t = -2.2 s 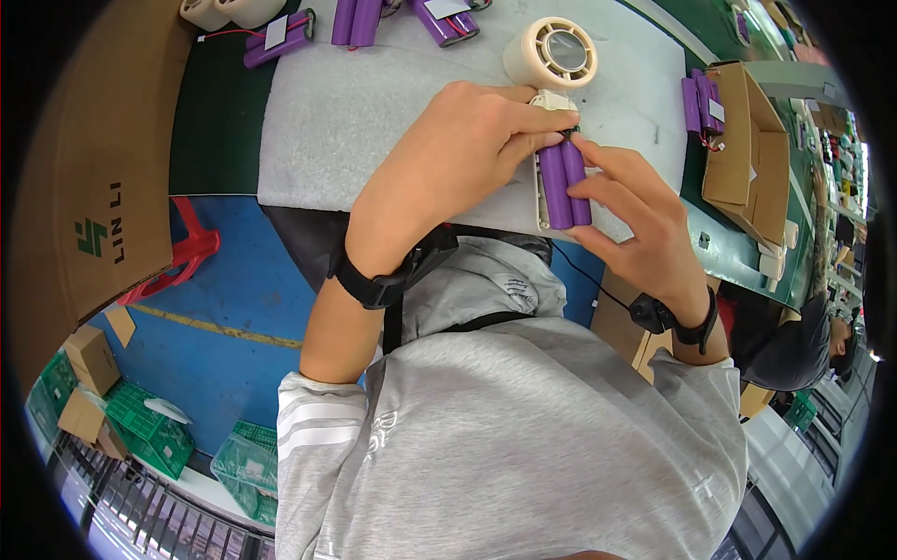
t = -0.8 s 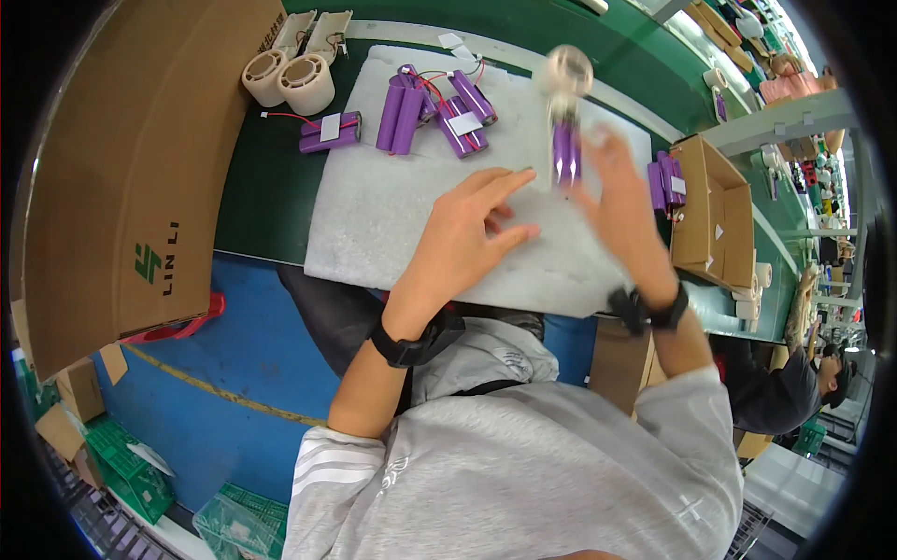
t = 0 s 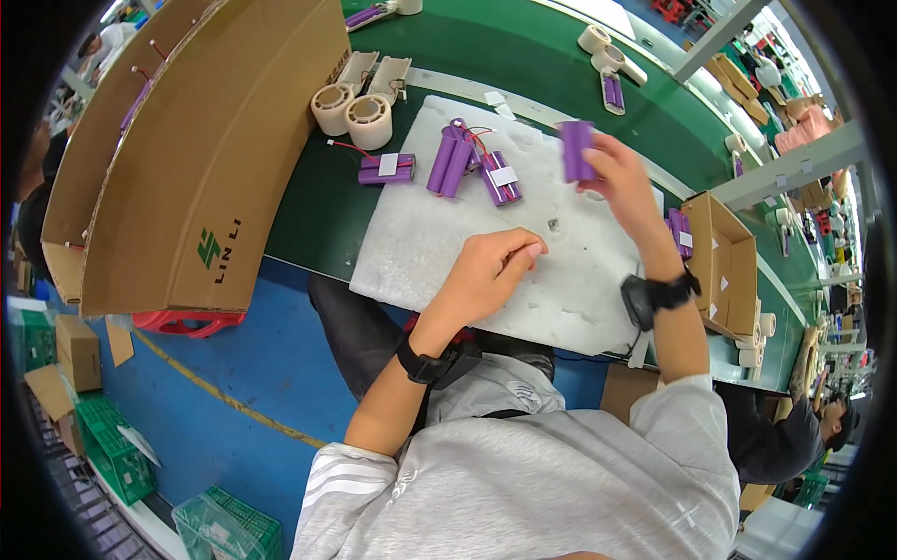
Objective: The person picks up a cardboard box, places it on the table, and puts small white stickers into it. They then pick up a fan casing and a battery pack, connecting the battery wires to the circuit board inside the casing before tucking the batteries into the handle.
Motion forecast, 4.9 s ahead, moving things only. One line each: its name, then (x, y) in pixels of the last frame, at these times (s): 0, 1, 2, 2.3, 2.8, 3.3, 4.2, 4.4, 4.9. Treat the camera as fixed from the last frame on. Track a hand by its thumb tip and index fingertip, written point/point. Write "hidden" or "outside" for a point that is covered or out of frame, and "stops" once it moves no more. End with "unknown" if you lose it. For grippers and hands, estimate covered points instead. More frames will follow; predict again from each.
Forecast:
purple battery pack: (577, 151) (629, 221) (609, 245) (598, 268) (590, 272) (586, 282) (596, 273) (597, 273) (601, 262)
cream handheld fan casing: (377, 105) (413, 83) (569, 231) (562, 250) stops
small green circuit board: (399, 88) hidden (546, 243) (546, 261) (550, 259) (547, 257) (550, 255) (552, 255) (545, 250)
left hand: (535, 249)/(539, 251) (390, 109)/(389, 75) (545, 267)/(545, 245) (538, 271)/(548, 252) (532, 266)/(550, 250) (537, 279)/(550, 261) (549, 289)/(551, 270) (551, 286)/(547, 272) (550, 258)/(539, 265)
right hand: (582, 154)/(569, 142) (604, 191)/(601, 191) (577, 254)/(589, 237) (565, 265)/(576, 250) (560, 275)/(572, 262) (554, 280)/(572, 271) (559, 277)/(565, 264) (560, 275)/(566, 259) (566, 270)/(564, 256)

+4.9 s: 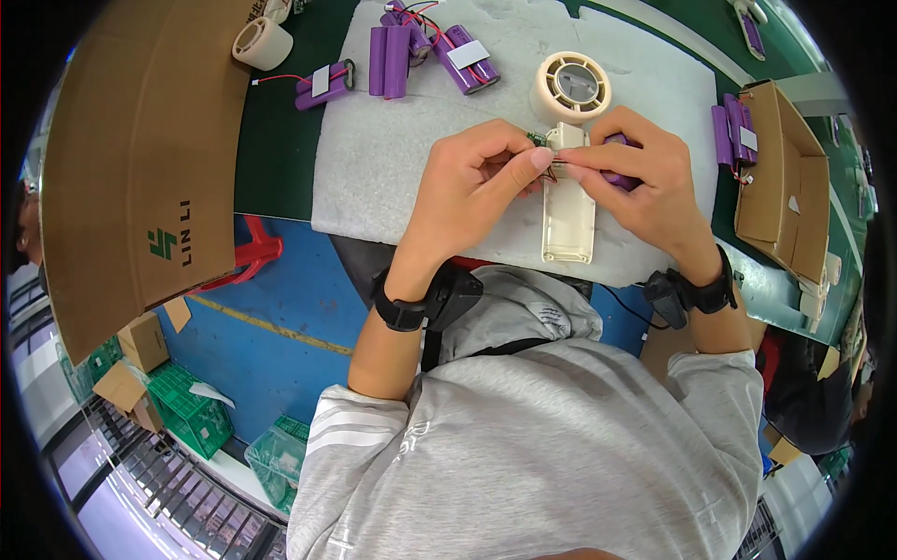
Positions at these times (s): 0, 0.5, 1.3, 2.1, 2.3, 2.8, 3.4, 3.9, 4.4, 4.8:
purple battery pack: (621, 164) (623, 176) (613, 180) (618, 179) (619, 179) (615, 190) (609, 181) (614, 175) stops
small green circuit board: (538, 147) (539, 145) (532, 155) (536, 146) (536, 147) (546, 150) (554, 157) (569, 153) stops
left hand: (549, 158)/(539, 166) (546, 164)/(537, 162) (547, 181)/(546, 151) (540, 177)/(534, 132) (538, 179)/(529, 135) (533, 178)/(540, 133) (540, 182)/(547, 141) (532, 177)/(549, 143) stops
right hand: (578, 171)/(570, 153) (580, 170)/(578, 159) (570, 174)/(570, 164) (574, 173)/(577, 167) (575, 172)/(578, 166) (569, 187)/(575, 178) (566, 173)/(565, 134) stops

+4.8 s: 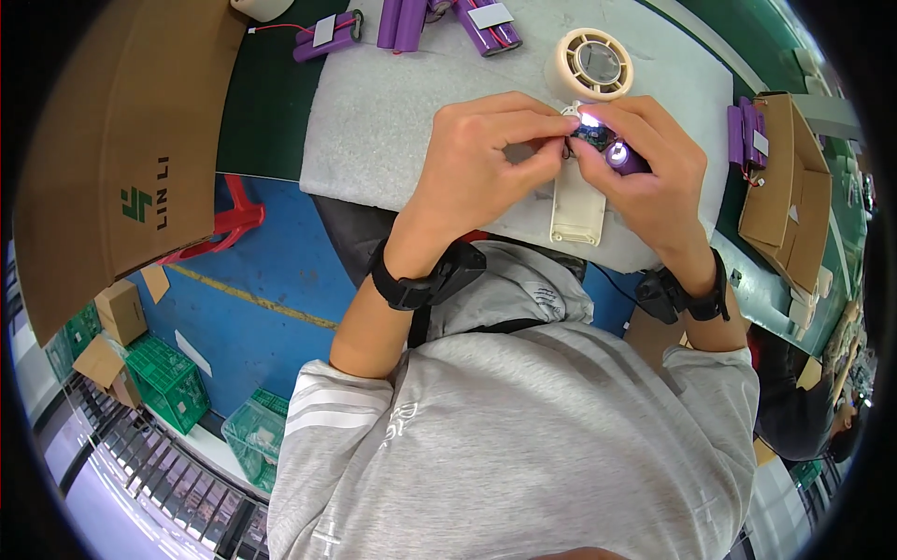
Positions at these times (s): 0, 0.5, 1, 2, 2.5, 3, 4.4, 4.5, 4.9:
purple battery pack: (626, 155) (641, 146) (637, 155) (635, 164) (641, 147) (643, 200) (638, 194) stops
left hand: (549, 148)/(572, 122) (567, 155)/(556, 118) (572, 162)/(562, 114) (570, 162)/(572, 113) (563, 137)/(601, 125) (576, 155)/(603, 127) stops
right hand: (587, 141)/(589, 105) (595, 136)/(599, 110) (595, 150)/(596, 131) (599, 145)/(602, 124) (605, 141)/(618, 127) (636, 218)/(625, 142) (666, 211)/(665, 197) stops

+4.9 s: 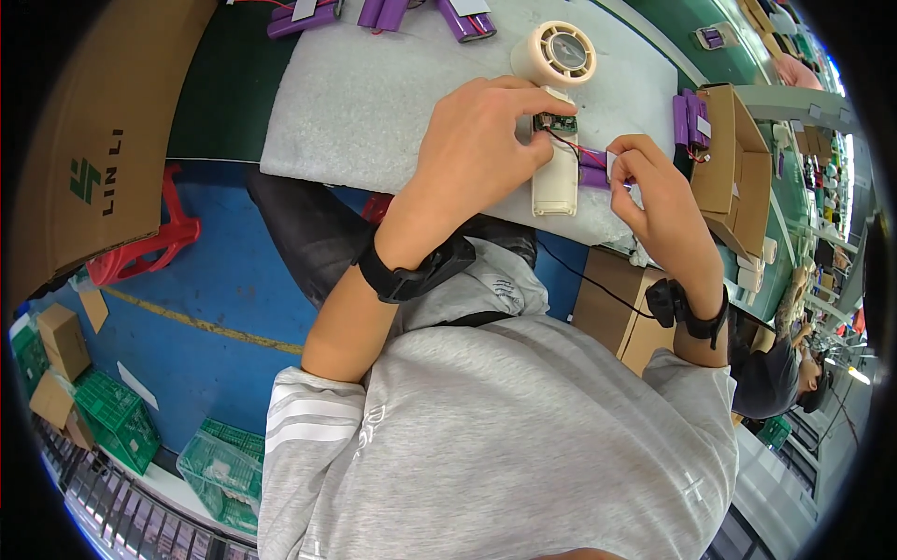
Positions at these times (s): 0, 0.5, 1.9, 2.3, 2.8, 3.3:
purple battery pack: (601, 169) (604, 172) (601, 203) (565, 182) (558, 180) (557, 178)
right hand: (619, 185)/(623, 176) (761, 176)/(773, 168) (602, 249)/(592, 148) (568, 220)/(569, 143) (563, 224)/(566, 159) (563, 225)/(564, 171)

